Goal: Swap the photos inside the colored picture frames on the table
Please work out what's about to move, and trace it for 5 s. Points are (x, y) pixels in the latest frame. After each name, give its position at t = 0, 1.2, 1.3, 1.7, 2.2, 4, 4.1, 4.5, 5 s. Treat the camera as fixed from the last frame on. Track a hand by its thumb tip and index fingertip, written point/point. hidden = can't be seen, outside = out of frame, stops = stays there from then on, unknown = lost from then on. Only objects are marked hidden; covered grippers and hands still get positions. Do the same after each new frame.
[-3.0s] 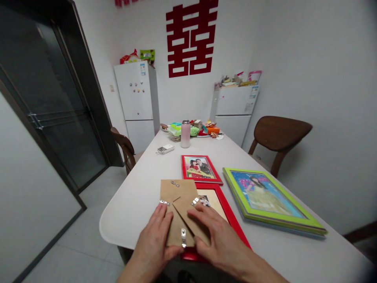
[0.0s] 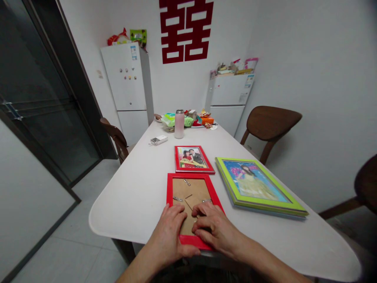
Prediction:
red frame with purple wedding photo: (193, 206) (193, 206) (193, 206) (193, 206) (217, 195) (255, 176) stops
brown backing board with stand: (192, 204) (192, 204) (192, 204) (192, 204) (210, 192) hidden hidden hidden hidden
red frame for red-dress couple photo: (193, 158) (193, 158) (193, 158) (193, 158) (193, 158) (182, 202) (181, 203) (180, 181) (180, 195)
red-dress couple photo with white backing sheet: (192, 157) (192, 157) (192, 157) (192, 157) (192, 157) (189, 200) (188, 202) hidden hidden
left hand: (202, 260)/(191, 218) (201, 261)/(189, 218) (201, 261)/(189, 220) (202, 263)/(197, 231) (224, 238)/(212, 231) unknown
right hand: (196, 230)/(193, 235) (181, 186)/(181, 188) (186, 180)/(186, 182) (189, 177)/(188, 180) (209, 205)/(193, 205) (229, 220)/(222, 202) (229, 220)/(222, 202) (217, 199)/(213, 180) (191, 211)/(189, 192)

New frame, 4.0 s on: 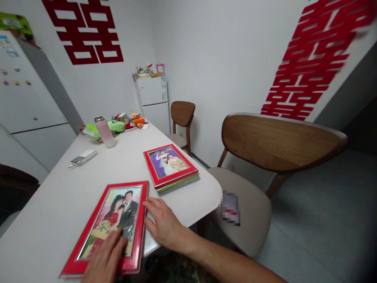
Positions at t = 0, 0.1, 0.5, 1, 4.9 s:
red frame for red-dress couple photo: (113, 224) (114, 225) (102, 203) (114, 215) (107, 200)
right hand: (147, 219)/(139, 205) (146, 219)/(140, 205) (123, 210)/(122, 190) (109, 234)/(109, 212) unknown

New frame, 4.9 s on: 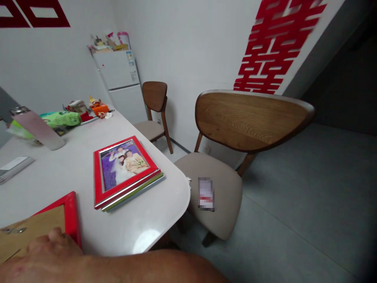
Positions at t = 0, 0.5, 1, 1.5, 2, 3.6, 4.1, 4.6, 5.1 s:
red frame for red-dress couple photo: (53, 224) (48, 234) outside outside outside outside outside outside outside
red-dress couple photo with white backing sheet: hidden hidden (39, 276) (39, 276) outside (4, 272) outside outside outside

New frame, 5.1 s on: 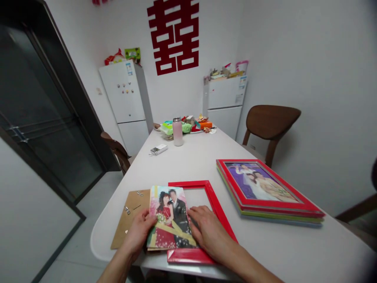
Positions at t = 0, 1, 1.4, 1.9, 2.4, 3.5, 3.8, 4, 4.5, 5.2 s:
brown backing board with stand: (133, 215) (133, 215) (133, 215) (133, 215) (133, 215) (133, 215) (133, 215) (138, 219) (134, 224) (189, 211)
red-dress couple photo with white backing sheet: (169, 218) (198, 215) (199, 213) (196, 213) (196, 214) (193, 214) (193, 214) (193, 214) (193, 214) hidden
left hand: (162, 216)/(161, 213) (180, 228)/(178, 217) (185, 241)/(184, 220) (191, 245)/(189, 225) (189, 245)/(188, 224) (191, 249)/(186, 223) (166, 250)/(166, 220) (133, 243)/(128, 222) (131, 250)/(129, 226) (191, 245)/(184, 209)
right hand: (190, 222)/(185, 217) (209, 196)/(202, 191) (207, 196)/(201, 188) (203, 197)/(206, 191) (205, 200)/(205, 190) (204, 203)/(200, 196) (195, 206)/(191, 197) (154, 234)/(155, 219) (141, 249)/(138, 224) (212, 226)/(198, 211)

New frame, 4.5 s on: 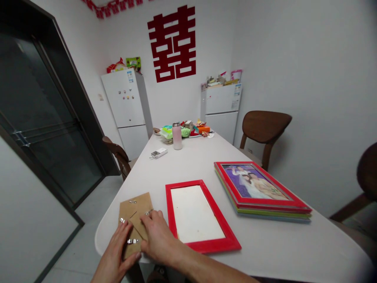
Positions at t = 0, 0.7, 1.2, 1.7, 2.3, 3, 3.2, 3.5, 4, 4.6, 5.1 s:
brown backing board with stand: (137, 223) (189, 210) (191, 211) stops
left hand: (135, 248)/(132, 225) (191, 242)/(184, 208) (190, 232)/(190, 211) (199, 254)/(191, 224) (197, 255)/(191, 231) (195, 256)/(190, 233) (195, 256)/(190, 238) (193, 257)/(188, 241) (190, 256)/(187, 241) (189, 255)/(188, 232) (189, 255)/(186, 239)
right hand: (145, 245)/(141, 223) (211, 222)/(198, 209) (211, 228)/(200, 215) (206, 206)/(201, 203) (210, 203)/(207, 207) (200, 236)/(194, 238) (200, 241)/(193, 238) (199, 241)/(191, 236) (194, 234)/(191, 238) (178, 203)/(177, 206) (182, 191)/(181, 192)

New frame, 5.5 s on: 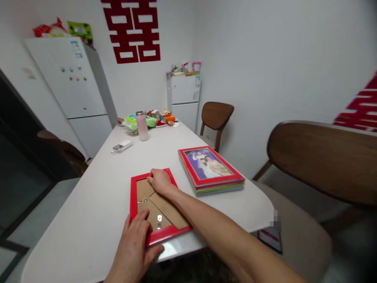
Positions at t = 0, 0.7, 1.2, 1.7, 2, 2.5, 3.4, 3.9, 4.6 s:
red frame for red-dress couple photo: (158, 203) (175, 177) (210, 156) (209, 161) (174, 159) (153, 156) (145, 157) (146, 157) (168, 183)
red-dress couple photo with white backing sheet: hidden (179, 172) (210, 154) (209, 160) (174, 158) (152, 155) (144, 156) (146, 156) (171, 184)
stack of green and blue picture frames: (220, 189) (220, 189) (220, 189) (219, 188) (179, 184) (159, 177) stops
left hand: (160, 244)/(155, 234) (178, 199)/(158, 182) (204, 169)/(191, 160) (197, 174)/(193, 170) (158, 167)/(160, 166) unknown
right hand: (149, 178)/(150, 178) (190, 182)/(179, 176) (220, 151)/(215, 149) (228, 163)/(219, 165) (191, 164)/(183, 162) (171, 154)/(169, 151) (170, 139)/(165, 154) (152, 160)/(155, 163) (180, 172)/(178, 160)

